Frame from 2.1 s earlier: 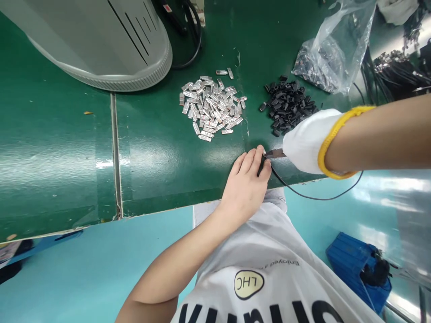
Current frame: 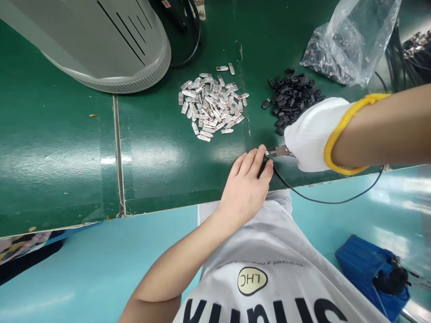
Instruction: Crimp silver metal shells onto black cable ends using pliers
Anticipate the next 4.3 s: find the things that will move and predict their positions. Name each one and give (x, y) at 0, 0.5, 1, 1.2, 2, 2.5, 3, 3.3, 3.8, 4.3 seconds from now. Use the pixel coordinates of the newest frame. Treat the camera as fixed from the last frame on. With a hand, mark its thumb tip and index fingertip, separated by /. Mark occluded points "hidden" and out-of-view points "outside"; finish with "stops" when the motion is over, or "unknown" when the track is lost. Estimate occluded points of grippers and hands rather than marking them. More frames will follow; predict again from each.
green-handled pliers: hidden hidden (310, 145) (339, 151) (353, 150) (298, 169) (297, 174) (297, 176) (292, 178) (289, 177)
black cable with metal ends: (350, 199) (341, 201) (383, 210) (423, 215) outside outside (412, 169) (408, 166) (402, 164) (398, 162)
left hand: (264, 176)/(270, 163) (263, 178)/(269, 163) (262, 178)/(269, 173) (263, 166)/(257, 161) (277, 162)/(260, 157) (285, 180)/(284, 180) (281, 185)/(286, 185) (282, 188)/(286, 189) (280, 186)/(284, 188) (279, 185)/(282, 188)

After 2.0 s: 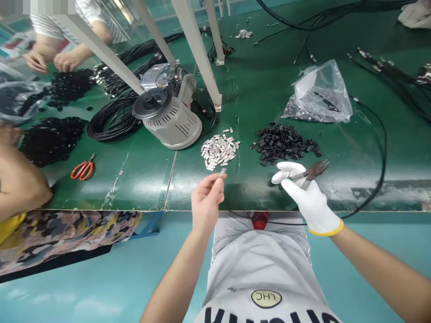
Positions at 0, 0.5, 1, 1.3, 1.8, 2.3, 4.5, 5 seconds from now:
green-handled pliers: (306, 175) (270, 192) (273, 196) (273, 199) (273, 201) (274, 201) (282, 165) (274, 171)
black cable with metal ends: (367, 202) (349, 194) (348, 190) (350, 189) (351, 187) (351, 186) (371, 223) (389, 227)
left hand: (227, 179)/(227, 178) (244, 195)/(248, 196) (247, 200)/(252, 201) (248, 203)/(253, 205) (249, 202)/(254, 205) (250, 201)/(253, 205) (235, 183)/(238, 175) (248, 188)/(249, 181)
right hand: (282, 178)/(281, 168) (268, 195)/(281, 188) (275, 197)/(291, 190) (276, 198)/(291, 193) (273, 203)/(288, 196) (276, 203)/(287, 199) (263, 172)/(271, 159) (261, 174)/(270, 178)

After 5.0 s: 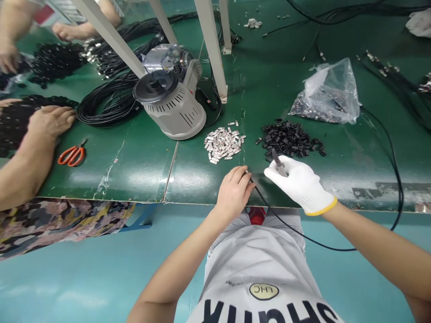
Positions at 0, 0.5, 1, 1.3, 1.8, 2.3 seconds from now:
green-handled pliers: (281, 168) (269, 179) (286, 169) (283, 174) (275, 172) (274, 171)
black cable with metal ends: (394, 225) (403, 224) (396, 224) (364, 237) (356, 227) (351, 229)
left hand: (253, 183)/(254, 177) (273, 172)/(268, 171) (247, 168)/(245, 161) (250, 175)/(246, 164) (251, 173)/(245, 162) (249, 173)/(245, 167)
right hand: (269, 170)/(276, 175) (265, 182)/(276, 178) (287, 183)/(278, 169) (288, 184)/(283, 170) (282, 180)/(278, 163) (281, 175)/(281, 162)

